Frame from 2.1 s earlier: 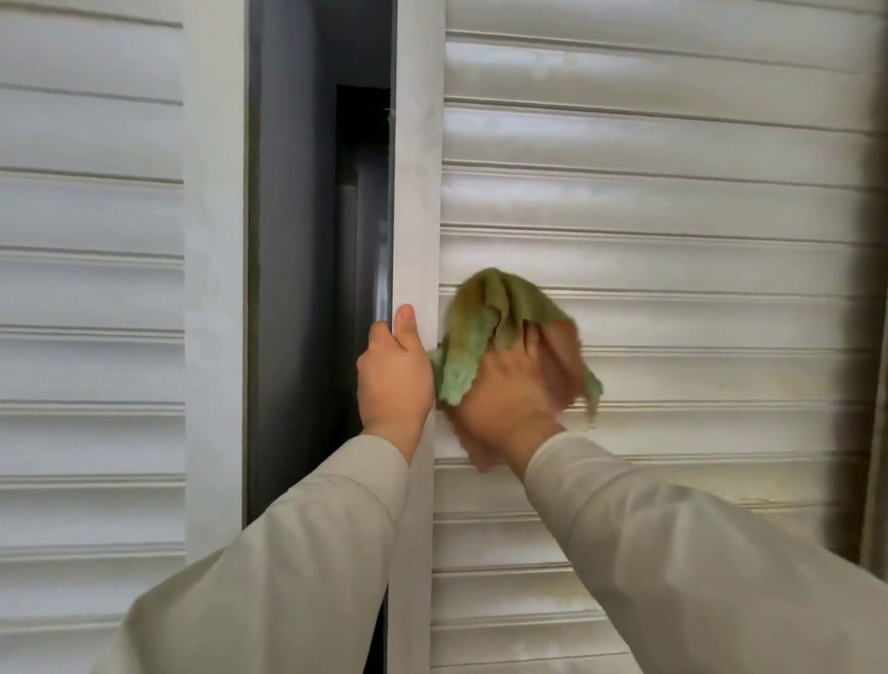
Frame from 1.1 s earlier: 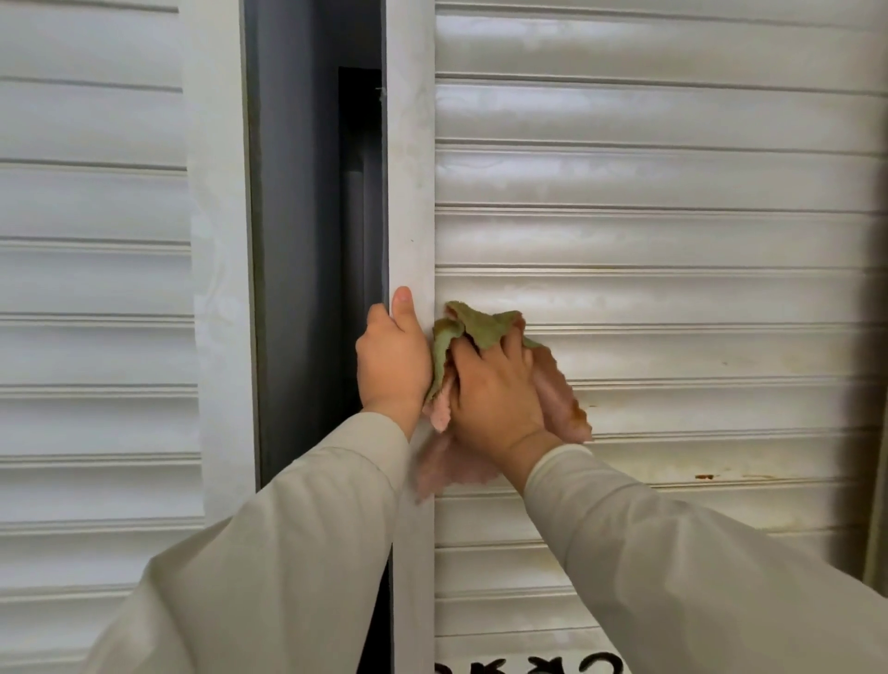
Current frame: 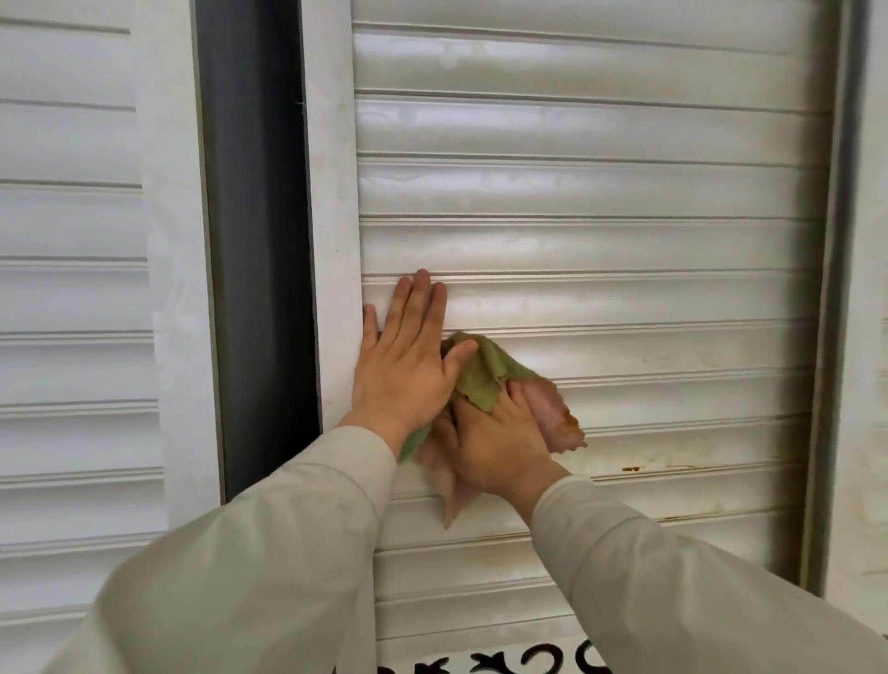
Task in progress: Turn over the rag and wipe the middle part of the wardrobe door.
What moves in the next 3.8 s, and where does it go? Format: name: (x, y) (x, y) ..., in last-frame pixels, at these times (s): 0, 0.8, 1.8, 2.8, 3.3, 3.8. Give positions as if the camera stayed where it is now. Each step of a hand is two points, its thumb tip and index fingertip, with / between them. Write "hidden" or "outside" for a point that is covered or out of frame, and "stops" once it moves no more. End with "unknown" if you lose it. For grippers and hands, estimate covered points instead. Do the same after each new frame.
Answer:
green and pink rag: (493, 396) (585, 401) (577, 411) (728, 424) (646, 432) (716, 410)
white slatted sliding wardrobe door: (590, 331) (546, 329) (497, 325) (506, 331) (517, 329) (524, 327)
left hand: (468, 338)/(436, 279) (423, 318)/(391, 291) (589, 300)/(569, 249) (585, 309)/(569, 252) (584, 310)/(570, 254) (591, 309)/(578, 256)
right hand: (435, 411)/(437, 379) (524, 420)/(551, 369) (561, 420)/(564, 387) (715, 416)/(731, 400) (663, 408)/(657, 387) (720, 396)/(709, 392)

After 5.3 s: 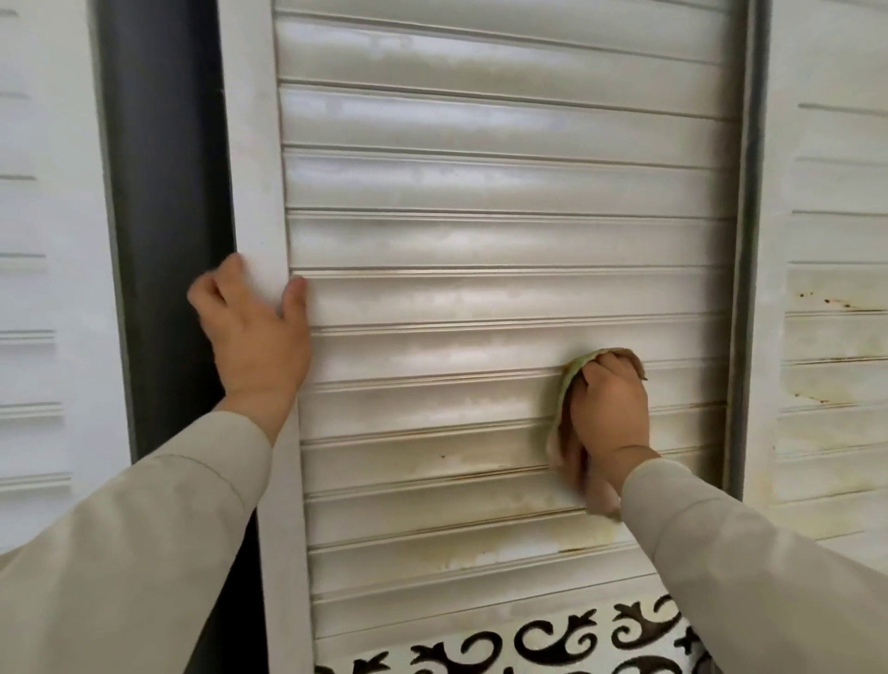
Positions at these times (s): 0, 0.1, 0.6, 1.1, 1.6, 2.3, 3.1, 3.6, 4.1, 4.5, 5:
green and pink rag: (576, 417) (566, 435) (366, 463) (538, 420) (412, 448) (340, 448) (361, 538) (494, 505) (429, 512) (549, 478) (554, 487)
left hand: (302, 282)/(243, 269) (285, 279)/(245, 298) (330, 279)/(298, 307) (329, 284)/(298, 306) (325, 285)/(296, 310) (324, 286)/(293, 310) (323, 285)/(290, 309) (322, 285)/(288, 303) (321, 286)/(288, 306) (323, 289)/(286, 308) (384, 325)/(378, 307)
right hand: (591, 388)/(582, 392) (585, 390)/(576, 393) (381, 407)/(379, 409) (546, 386)/(544, 394) (416, 399)/(410, 403) (367, 386)/(365, 403) (364, 456)/(362, 455) (484, 435)/(487, 430) (458, 447)/(448, 432) (562, 430)/(555, 429) (564, 429)/(555, 428)

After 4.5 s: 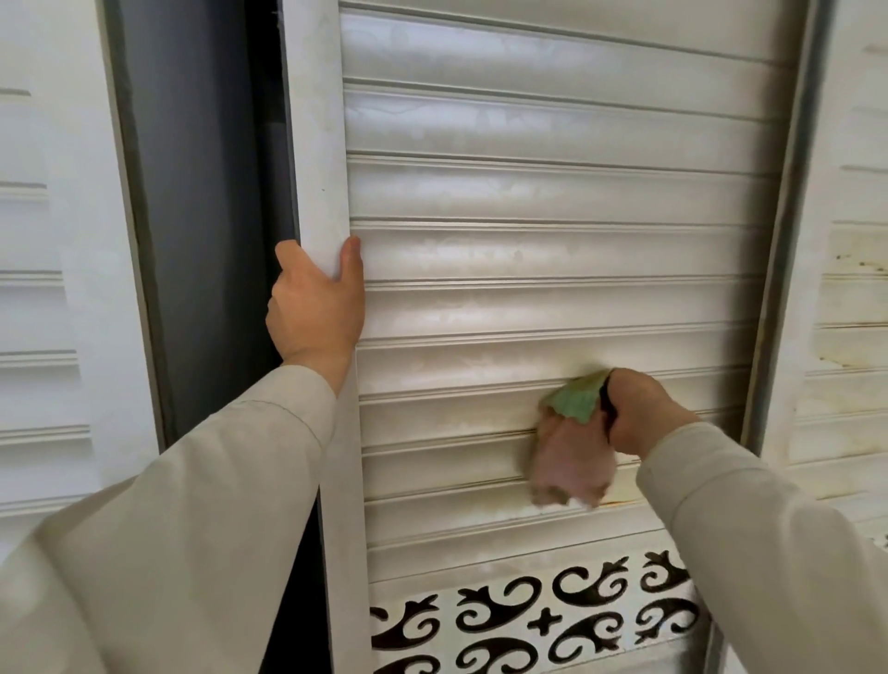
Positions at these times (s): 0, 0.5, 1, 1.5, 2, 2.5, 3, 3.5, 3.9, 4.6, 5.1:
green and pink rag: (573, 439) (578, 447) (520, 457) (501, 457) (595, 447) (591, 436) (618, 437) (635, 427) (630, 380) (663, 381) (638, 438)
white slatted sliding wardrobe door: (569, 282) (569, 280) (540, 280) (502, 282) (493, 280) (477, 279) (467, 279) (443, 279) stops
left hand: (350, 236)/(307, 258) (416, 278)/(410, 258) (522, 299)/(524, 295) (476, 293)/(476, 295) (506, 280)/(503, 283) (493, 280)/(486, 286) (457, 280)/(451, 286) (436, 278)/(426, 283) (436, 278)/(427, 284) (446, 279)/(438, 287) (445, 278)/(436, 286)
right hand: (588, 391)/(579, 391) (589, 391)/(582, 389) (540, 401)/(527, 395) (525, 396)/(524, 387) (596, 390)/(592, 385) (610, 382)/(602, 376) (629, 386)/(619, 382) (672, 386)/(659, 371) (553, 368)/(567, 353) (648, 379)/(640, 379) (642, 371)/(646, 384)

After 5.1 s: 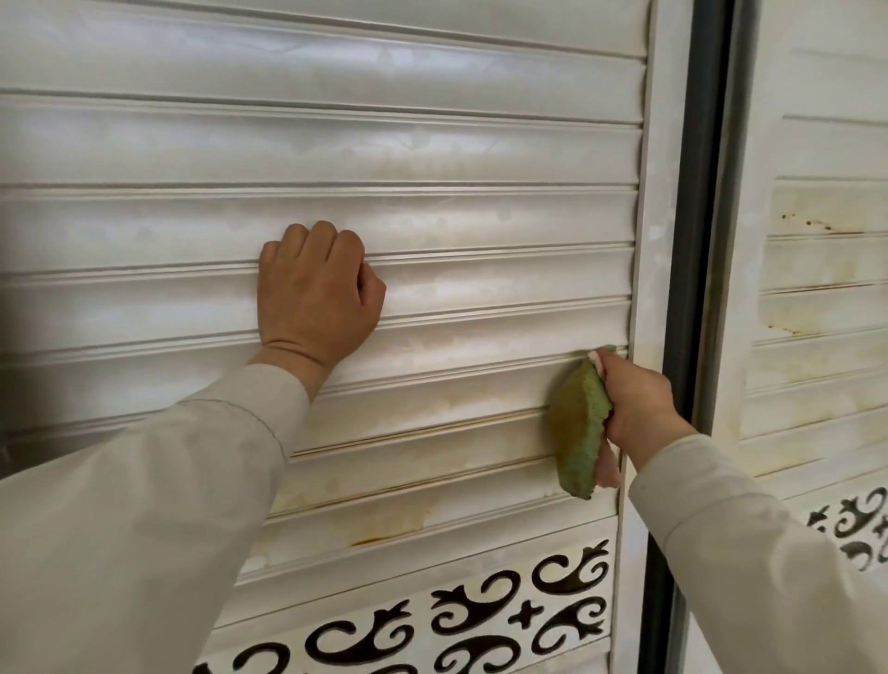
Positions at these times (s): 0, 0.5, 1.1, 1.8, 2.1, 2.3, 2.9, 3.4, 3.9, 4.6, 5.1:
green and pink rag: (583, 424) (599, 440) (526, 450) (514, 445) (461, 456) (499, 438) (553, 427) (392, 462) (520, 416) (403, 461) (343, 522)
white slatted sliding wardrobe door: (354, 261) (359, 260) (356, 262) (369, 263) (366, 262) (375, 260) (487, 255) (483, 255) (481, 257) (486, 259) (489, 255)
left hand: (349, 260)/(339, 269) (349, 261)/(339, 268) (351, 260)/(343, 269) (374, 265)/(364, 273) (387, 277)/(376, 284) (388, 279)/(377, 286) (176, 262)/(119, 220) (156, 250)/(149, 285) (187, 249)/(178, 288) (212, 251)/(201, 289) (215, 249)/(203, 289)
right hand: (584, 352)/(589, 365) (591, 357)/(582, 371) (508, 377)/(511, 382) (513, 370)/(508, 374) (474, 380)/(469, 375) (493, 369)/(476, 368) (546, 360)/(546, 354) (414, 381)/(398, 385) (533, 357)/(522, 370) (428, 387)/(422, 399) (364, 443)/(361, 450)

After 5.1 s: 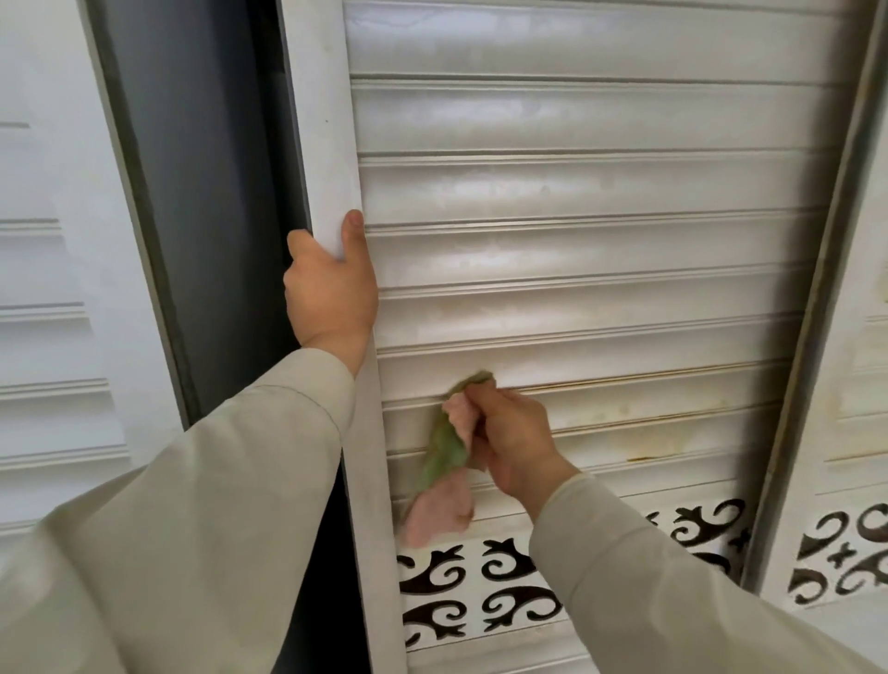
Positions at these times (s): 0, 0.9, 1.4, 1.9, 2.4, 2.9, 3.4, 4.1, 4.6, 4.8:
green and pink rag: (444, 461) (514, 463) (549, 463) (401, 484) (574, 450) (572, 460) (529, 472) (639, 437) (521, 477) (559, 457)
white slatted sliding wardrobe door: (599, 218) (594, 221) (599, 221) (596, 222) (585, 218) (590, 220) (560, 222) (546, 222) (513, 221) (505, 220)
left hand: (349, 208)/(330, 246) (344, 212)/(325, 247) (340, 211)/(318, 246) (331, 220)/(316, 253) (322, 222)/(299, 255) (465, 275)/(453, 247) (570, 289)/(582, 221) (507, 308)/(509, 241) (558, 292)/(564, 222) (559, 294)/(564, 224)

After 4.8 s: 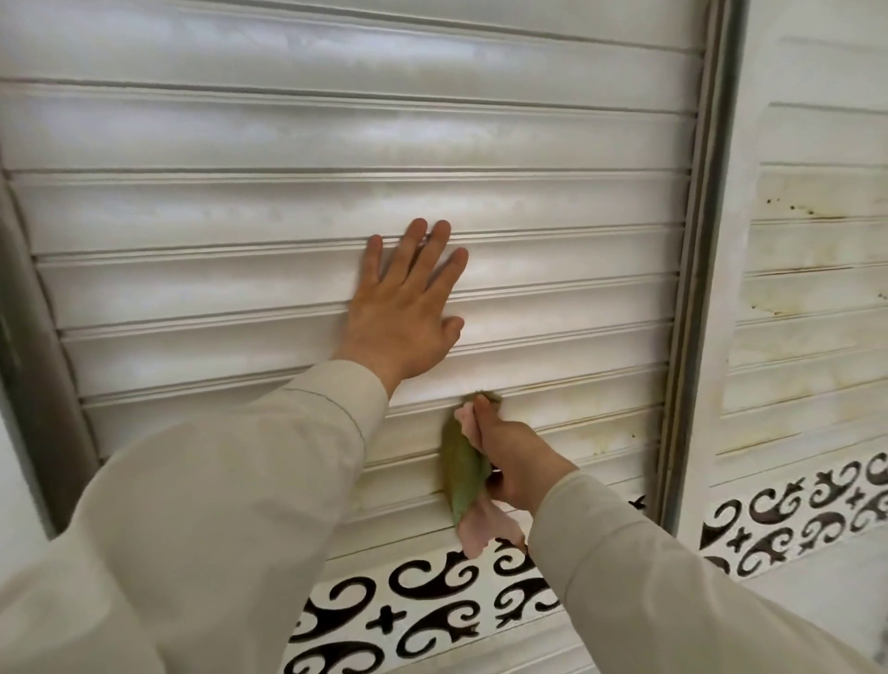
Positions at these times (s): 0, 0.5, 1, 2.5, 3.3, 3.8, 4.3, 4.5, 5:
green and pink rag: (472, 472) (465, 470) (457, 480) (596, 430) (625, 414) (634, 367) (663, 330) (618, 389) (594, 427)
left hand: (461, 311)/(461, 242) (462, 310)/(463, 241) (459, 312)/(460, 242) (478, 299)/(468, 236) stops
right hand: (477, 398)/(458, 427) (459, 420)/(455, 421) (444, 412)/(437, 405) (609, 364)/(606, 372) (647, 382)/(647, 380) (599, 360)/(618, 355) (624, 316)/(621, 335) (620, 375)/(626, 376) (622, 406)/(620, 408)

